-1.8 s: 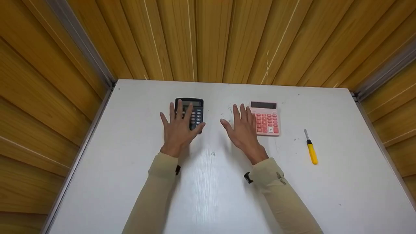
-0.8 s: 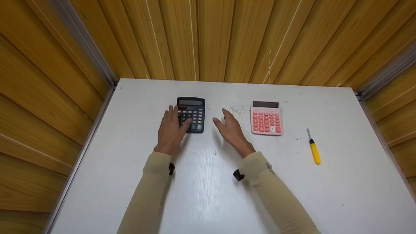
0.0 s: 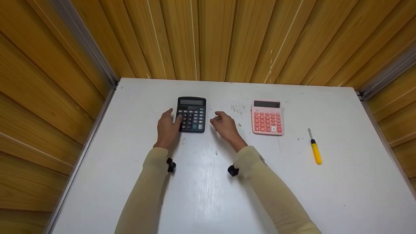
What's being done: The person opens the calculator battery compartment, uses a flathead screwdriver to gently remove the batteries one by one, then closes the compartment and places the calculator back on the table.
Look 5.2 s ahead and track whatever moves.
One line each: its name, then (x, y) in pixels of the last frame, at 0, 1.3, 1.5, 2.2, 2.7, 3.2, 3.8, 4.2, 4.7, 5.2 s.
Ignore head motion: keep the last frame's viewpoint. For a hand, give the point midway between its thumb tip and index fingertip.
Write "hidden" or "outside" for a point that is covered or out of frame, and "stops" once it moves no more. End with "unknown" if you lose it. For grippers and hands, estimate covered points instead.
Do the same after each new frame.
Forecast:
black calculator: (192, 114) (192, 114) (192, 115) (191, 115) (192, 115) (192, 117) (194, 119) (196, 121) (198, 123) (200, 126)
left hand: (179, 114) (178, 115) (179, 115) (179, 116) (179, 116) (179, 118) (181, 122) (183, 123) (185, 125) (187, 129)
right hand: (217, 118) (209, 116) (209, 115) (209, 114) (209, 115) (211, 117) (213, 119) (215, 120) (217, 122) (219, 126)

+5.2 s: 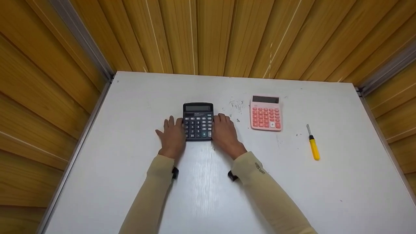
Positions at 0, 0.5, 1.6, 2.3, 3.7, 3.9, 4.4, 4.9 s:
black calculator: (198, 122) (202, 126) (212, 136) (221, 142) (225, 144) stops
left hand: (185, 124) (188, 128) (199, 139) (207, 144) (211, 144) (211, 144) (210, 144) (210, 140)
right hand: (217, 122) (220, 126) (231, 136) (241, 142) (244, 144) (244, 143) (243, 144) (243, 137)

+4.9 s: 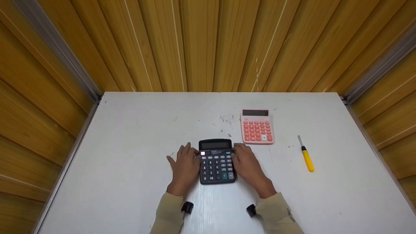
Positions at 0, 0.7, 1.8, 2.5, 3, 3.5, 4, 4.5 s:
black calculator: (216, 161) (217, 161) (218, 159) (218, 157) (218, 156) (220, 154) stops
left hand: (202, 158) (202, 158) (203, 155) (204, 156) (206, 155) (211, 155) (217, 156) (219, 157)
right hand: (236, 152) (235, 154) (233, 155) (235, 155) (229, 154) (226, 155) stops

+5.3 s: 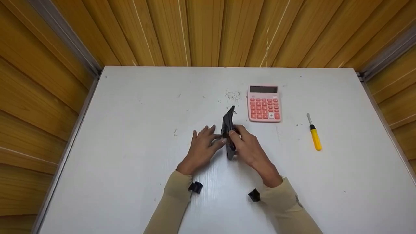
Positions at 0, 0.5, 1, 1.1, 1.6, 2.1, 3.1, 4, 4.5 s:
black calculator: (229, 132) (230, 133) (234, 135) (235, 135) (235, 136) (234, 140) (229, 145) stops
left hand: (227, 140) (228, 142) (228, 142) (228, 142) (227, 143) (224, 145) (218, 143) stops
right hand: (233, 131) (238, 129) (247, 130) (249, 129) (251, 130) (251, 136) (247, 142) stops

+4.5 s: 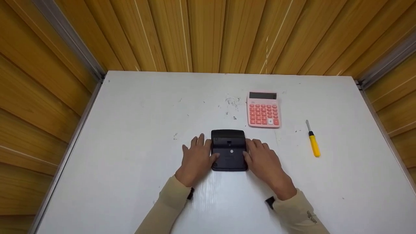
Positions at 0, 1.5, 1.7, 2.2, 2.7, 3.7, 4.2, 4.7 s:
right hand: (249, 148) (240, 140) (236, 142) stops

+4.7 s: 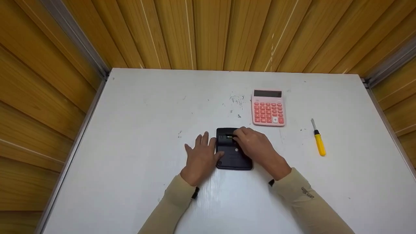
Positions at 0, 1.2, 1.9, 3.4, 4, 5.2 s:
small black battery cover: (232, 136) (234, 137) (246, 137) (262, 141) stops
right hand: (238, 139) (241, 142) (252, 141) (268, 147) (267, 151) (263, 149)

